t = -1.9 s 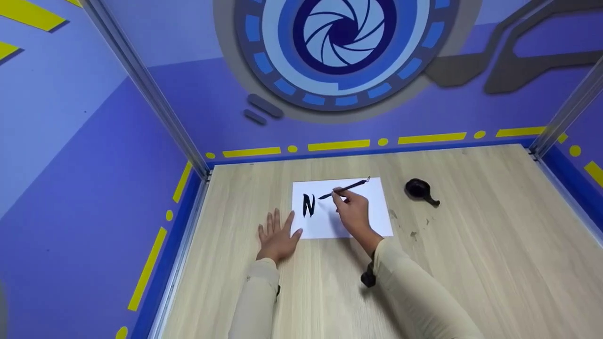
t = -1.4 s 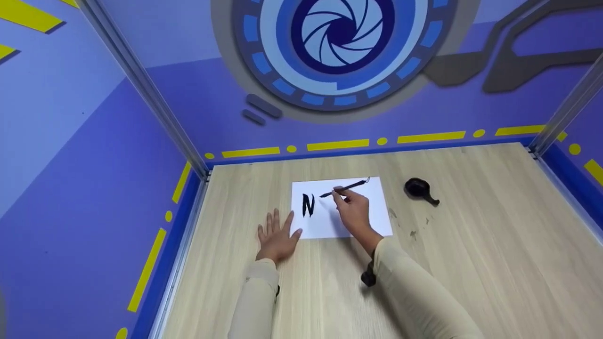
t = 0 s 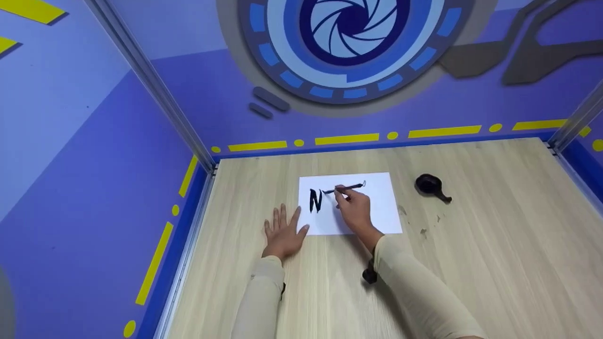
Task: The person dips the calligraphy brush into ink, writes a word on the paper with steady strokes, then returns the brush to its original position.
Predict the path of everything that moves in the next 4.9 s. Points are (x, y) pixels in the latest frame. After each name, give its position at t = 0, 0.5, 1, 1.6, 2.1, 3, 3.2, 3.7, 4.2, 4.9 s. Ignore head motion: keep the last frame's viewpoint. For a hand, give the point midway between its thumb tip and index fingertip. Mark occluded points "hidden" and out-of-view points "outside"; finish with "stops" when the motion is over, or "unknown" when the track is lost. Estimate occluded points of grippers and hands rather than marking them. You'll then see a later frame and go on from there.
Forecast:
black calligraphy brush: (343, 188) (343, 189) (345, 184) (354, 184) (358, 187) (360, 192) (360, 193) (359, 195) (357, 199) (372, 194)
right hand: (338, 194) (339, 196) (340, 199) (345, 193) (349, 193) (353, 195) (353, 196) (350, 200) (347, 206) (360, 201)

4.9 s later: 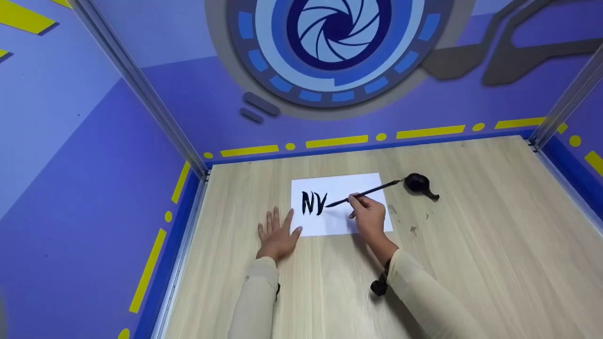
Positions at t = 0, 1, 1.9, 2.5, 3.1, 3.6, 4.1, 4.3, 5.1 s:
black calligraphy brush: (363, 194) (370, 192) (361, 194) (354, 192) (352, 194) (352, 191) (349, 191) (350, 192) (372, 194)

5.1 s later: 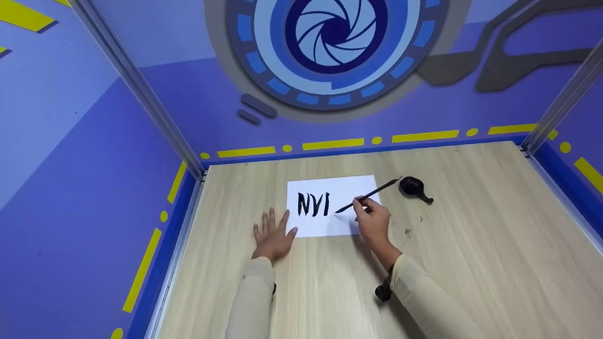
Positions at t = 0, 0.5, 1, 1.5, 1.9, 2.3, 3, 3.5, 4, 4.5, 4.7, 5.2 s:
black calligraphy brush: (367, 196) (370, 195) (367, 194) (361, 193) (360, 192) stops

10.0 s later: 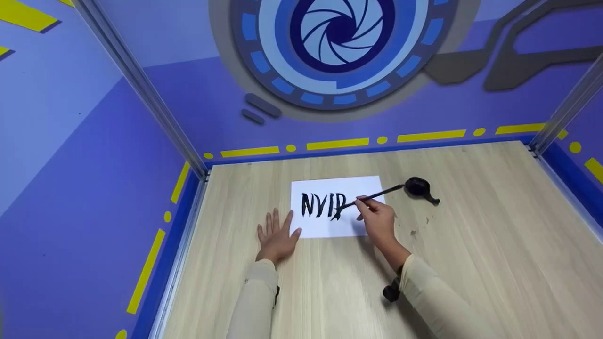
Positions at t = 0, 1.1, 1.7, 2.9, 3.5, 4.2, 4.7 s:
black calligraphy brush: (371, 197) (379, 190) (377, 190) (377, 186) (374, 190) (390, 183) (396, 186)
right hand: (359, 204) (370, 194) (369, 194) (369, 197) (369, 201) (380, 193) (385, 196)

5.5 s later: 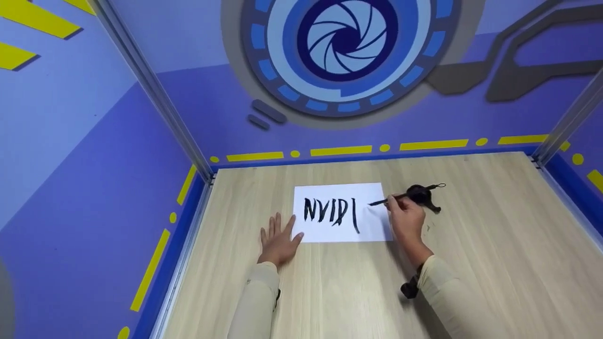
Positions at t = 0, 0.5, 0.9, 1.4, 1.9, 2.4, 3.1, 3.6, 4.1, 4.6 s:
right hand: (392, 201) (398, 198) (392, 198) (392, 197) (391, 199) (387, 202) (383, 211) (393, 205) (398, 205) (397, 203)

